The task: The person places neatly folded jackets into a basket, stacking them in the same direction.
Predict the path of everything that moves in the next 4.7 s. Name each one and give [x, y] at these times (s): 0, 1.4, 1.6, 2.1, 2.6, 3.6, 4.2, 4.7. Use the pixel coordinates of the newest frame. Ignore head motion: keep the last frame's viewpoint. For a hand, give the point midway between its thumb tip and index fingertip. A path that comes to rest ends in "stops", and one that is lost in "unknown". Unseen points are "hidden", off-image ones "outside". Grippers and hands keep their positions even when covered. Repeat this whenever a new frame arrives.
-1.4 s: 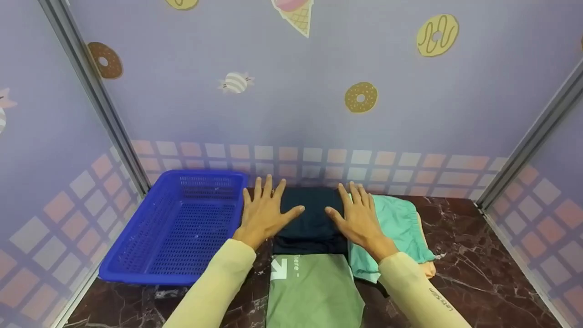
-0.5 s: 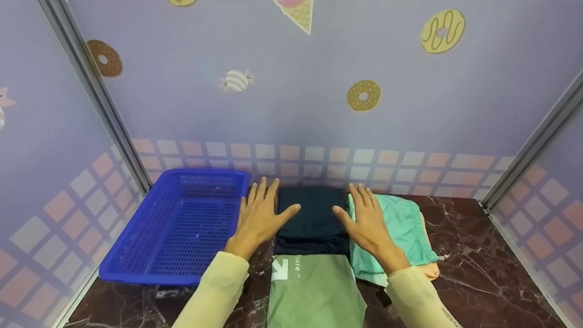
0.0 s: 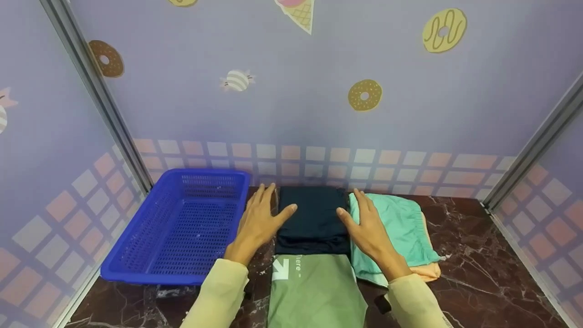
left hand: [281, 190] [275, 237] [276, 242] [276, 253] [275, 263] [278, 263] [279, 255] [281, 263]
right hand: [344, 196] [346, 242] [347, 248] [347, 263] [345, 276] [341, 269] [340, 262] [339, 259]

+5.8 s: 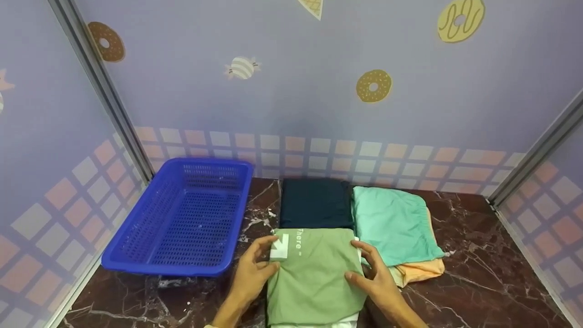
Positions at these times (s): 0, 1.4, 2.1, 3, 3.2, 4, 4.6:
folded olive green and white jacket bundle: [315, 277] [282, 226] [239, 204] [191, 207] [186, 212] [184, 217] [184, 222]
left hand: [275, 246] [240, 191] [204, 166] [168, 170] [164, 174] [157, 186] [159, 196]
right hand: [345, 249] [318, 190] [278, 172] [232, 180] [226, 185] [220, 192] [217, 198]

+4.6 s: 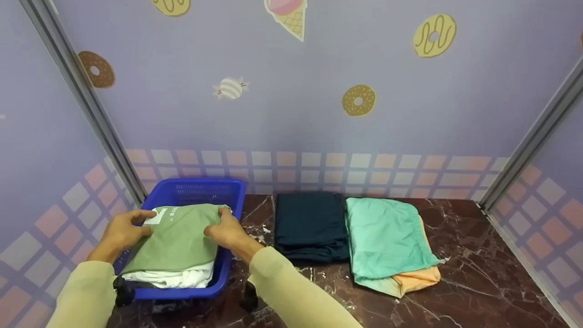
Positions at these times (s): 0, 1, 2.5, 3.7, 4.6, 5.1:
left hand: [151, 219] [156, 224] [191, 199] [263, 205] [272, 215] [276, 215]
right hand: [210, 217] [205, 225] [238, 199] [320, 195] [335, 206] [331, 213]

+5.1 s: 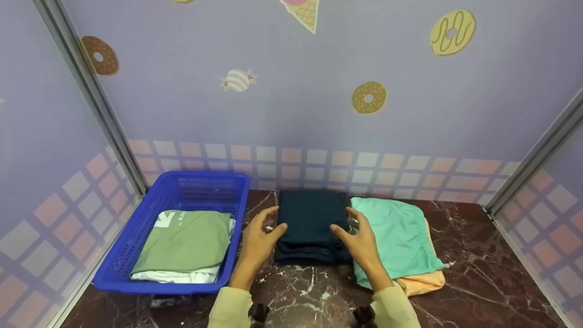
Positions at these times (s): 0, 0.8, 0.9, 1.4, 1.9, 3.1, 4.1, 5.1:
folded dark navy jacket bundle: [313, 226] [310, 227] [308, 229] [303, 235] [302, 236] [298, 243] [300, 246] [300, 253]
left hand: [280, 212] [282, 227] [281, 228] [273, 227] [276, 222] [265, 223] [267, 227] [271, 234]
right hand: [336, 212] [322, 229] [321, 230] [323, 228] [323, 222] [325, 220] [327, 223] [323, 235]

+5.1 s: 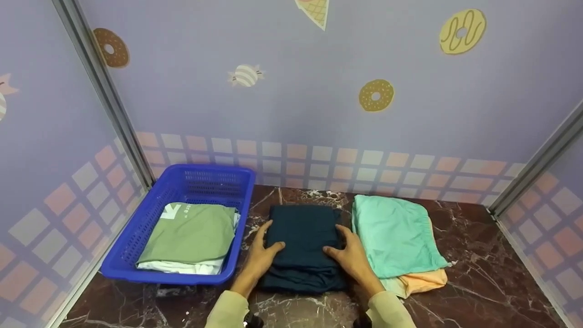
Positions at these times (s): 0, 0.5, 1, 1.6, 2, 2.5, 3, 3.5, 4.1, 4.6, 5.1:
folded dark navy jacket bundle: [303, 248] [302, 249] [305, 251] [305, 255] [315, 260] [316, 252] [316, 240] [316, 239] [306, 227] [283, 213] [256, 204]
left hand: [275, 228] [279, 228] [279, 225] [274, 232] [278, 232] [276, 218] [277, 217] [278, 216] [265, 208] [242, 191] [214, 179]
right hand: [327, 231] [327, 225] [330, 222] [326, 231] [336, 229] [338, 222] [341, 216] [343, 217] [329, 210] [309, 191] [284, 184]

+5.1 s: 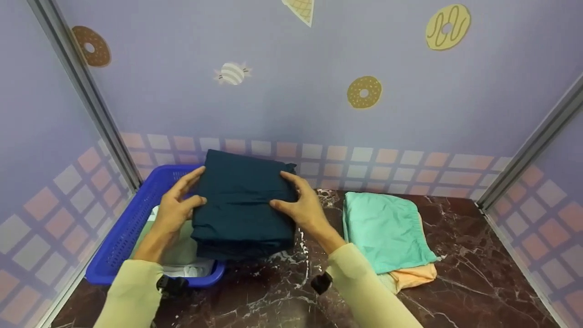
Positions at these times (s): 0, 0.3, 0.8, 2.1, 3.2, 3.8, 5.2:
folded dark navy jacket bundle: [245, 204] [222, 205] [192, 212] [170, 228] [174, 233] stops
left hand: [202, 180] [183, 177] [154, 180] [136, 192] [140, 204] [159, 196] [256, 195]
right hand: [273, 183] [255, 184] [229, 190] [207, 207] [214, 210] [218, 213] [312, 206]

